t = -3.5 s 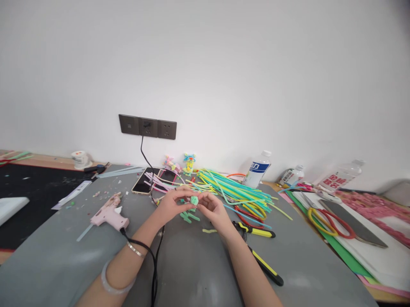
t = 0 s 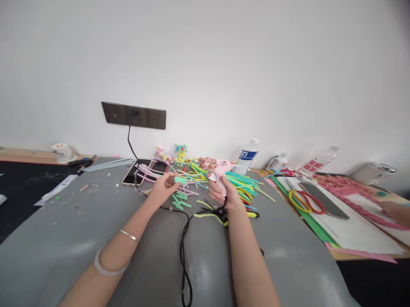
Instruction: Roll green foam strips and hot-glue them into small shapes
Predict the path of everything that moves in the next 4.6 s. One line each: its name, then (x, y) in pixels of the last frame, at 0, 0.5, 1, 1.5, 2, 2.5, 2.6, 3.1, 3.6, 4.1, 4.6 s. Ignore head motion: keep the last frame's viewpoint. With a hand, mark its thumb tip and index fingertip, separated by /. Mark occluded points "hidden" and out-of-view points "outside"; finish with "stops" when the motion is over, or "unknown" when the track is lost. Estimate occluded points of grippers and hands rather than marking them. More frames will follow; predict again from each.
pink hot glue gun: (218, 169) (204, 173) (199, 178) (199, 178) (201, 178) (203, 177) (204, 177) (205, 175) (203, 178) (204, 177) (207, 176)
green rolled craft piece: (181, 181) (171, 171) stops
left hand: (181, 184)/(179, 179) (173, 175)/(170, 170) stops
right hand: (220, 175)/(207, 178) (206, 176)/(199, 184) (199, 181)/(195, 193) (198, 182)/(199, 196) (200, 181)/(197, 193) (201, 180)/(199, 191) (202, 180)/(199, 191) (204, 179)/(199, 189) (201, 181)/(197, 192) (202, 181)/(198, 191) (205, 181)/(200, 190)

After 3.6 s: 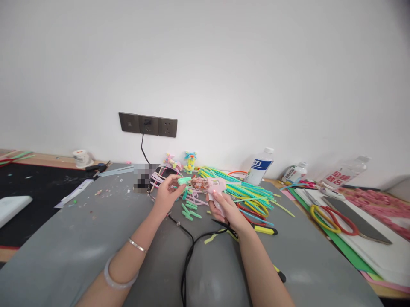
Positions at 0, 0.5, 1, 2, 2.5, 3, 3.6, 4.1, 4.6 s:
pink hot glue gun: (215, 188) (216, 187) (219, 186) (220, 174) (82, 210) (96, 221) stops
green rolled craft piece: (184, 181) (184, 180) (184, 180) (186, 182) (195, 192) (190, 187) (185, 182) (185, 182) (192, 190)
short green strip: hidden hidden hidden hidden hidden hidden (185, 208) (198, 187) (198, 189)
left hand: (186, 185)/(183, 181) (185, 184)/(182, 180) (185, 184)/(182, 180) (188, 186)/(185, 182) (196, 197)/(193, 192) (192, 189)/(187, 186) (187, 184)/(184, 182) (186, 183)/(183, 181) (195, 194)/(192, 190)
right hand: (213, 191)/(209, 202) (214, 191)/(210, 201) (217, 190)/(211, 199) (216, 181)/(213, 185) (91, 233)/(98, 192) (165, 205)/(166, 215) (186, 211)/(186, 211) (203, 190)/(203, 190) (203, 189)/(203, 189)

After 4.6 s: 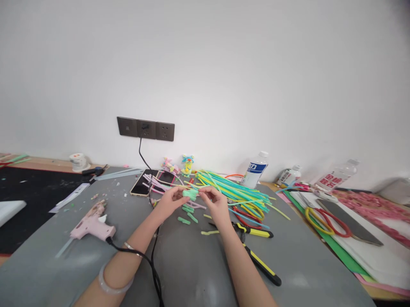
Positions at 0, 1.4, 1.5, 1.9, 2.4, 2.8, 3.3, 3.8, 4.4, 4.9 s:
right hand: (200, 192)/(199, 193) (195, 197)/(195, 199) (195, 197)/(196, 199) (196, 196)/(196, 199) (196, 195)/(196, 198) (195, 196)/(197, 195) (194, 198)/(198, 197) (201, 190)/(200, 192) (195, 197)/(196, 191) (193, 200)/(194, 192)

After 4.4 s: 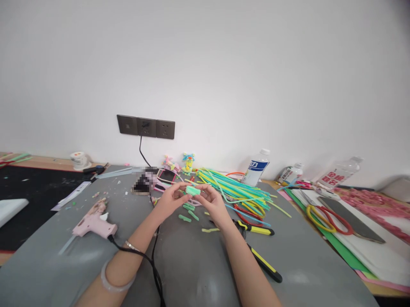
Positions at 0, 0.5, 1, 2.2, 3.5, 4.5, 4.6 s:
right hand: (196, 195)/(196, 189) (194, 198)/(195, 190) (194, 198)/(196, 192) (193, 198)/(193, 186) (194, 198)/(193, 200) (199, 191)/(193, 189) (196, 193)/(192, 194)

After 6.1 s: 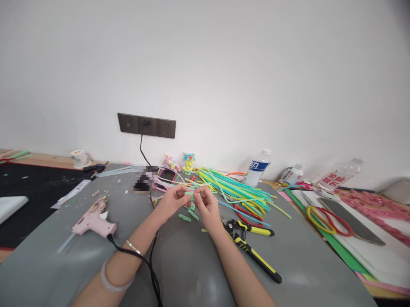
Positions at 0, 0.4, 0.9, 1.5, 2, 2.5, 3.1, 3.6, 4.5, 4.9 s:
pink hot glue gun: (93, 222) (93, 222) (93, 222) (93, 222) (93, 222) (93, 222) (93, 222) (91, 221) (187, 170) (219, 193)
green rolled craft piece: (190, 194) (189, 194) (190, 194) (192, 190) (191, 189) (189, 188) (186, 190) (187, 189) (186, 186) (185, 184)
left hand: (195, 196)/(190, 196) (194, 196)/(189, 195) (195, 196)/(189, 195) (193, 195)/(191, 189) (190, 193)/(190, 186) (189, 193)/(190, 187) (187, 193)/(188, 188) (186, 192)/(187, 187) (186, 189)/(184, 185) (185, 189)/(182, 184)
right hand: (194, 193)/(195, 197) (194, 193)/(195, 197) (194, 193)/(195, 197) (200, 190)/(194, 188) (194, 193)/(193, 187) (203, 189)/(205, 181) (106, 234)/(124, 217) (94, 243)/(110, 212) (188, 186)/(184, 179) (221, 193)/(213, 202)

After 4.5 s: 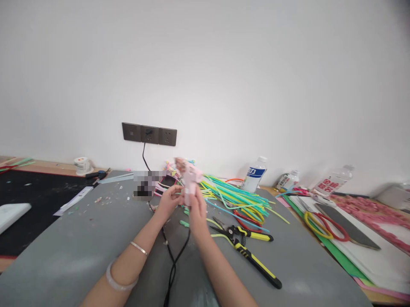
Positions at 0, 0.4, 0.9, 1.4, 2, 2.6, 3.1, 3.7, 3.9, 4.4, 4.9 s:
pink hot glue gun: (189, 177) (220, 198) (206, 203) (207, 202) (210, 200) (212, 200) (207, 203) (210, 200) (211, 200) (215, 200) (210, 201)
right hand: (190, 192)/(186, 185) (221, 199)/(214, 207) (206, 206)/(197, 211) (205, 206)/(199, 212) (207, 205)/(202, 212) (209, 204)/(204, 212) (205, 208)/(200, 216) (207, 205)/(202, 213) (208, 205)/(203, 212) (213, 204)/(205, 209) (207, 206)/(204, 214)

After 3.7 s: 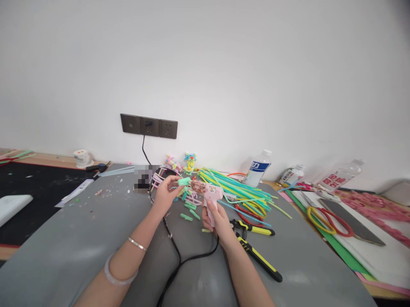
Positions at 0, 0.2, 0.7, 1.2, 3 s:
pink hot glue gun: (211, 194) (212, 194) (216, 194) (211, 195) (98, 218)
green rolled craft piece: (184, 182) (185, 181) (185, 182) (184, 181) (192, 191)
left hand: (184, 187)/(181, 181) (184, 186)/(181, 182) (185, 186)/(181, 181) (185, 186)/(181, 181) (191, 194)/(188, 189)
right hand: (208, 199)/(203, 207) (209, 199)/(204, 206) (214, 198)/(206, 202) (208, 200)/(204, 208) (111, 226)/(118, 203)

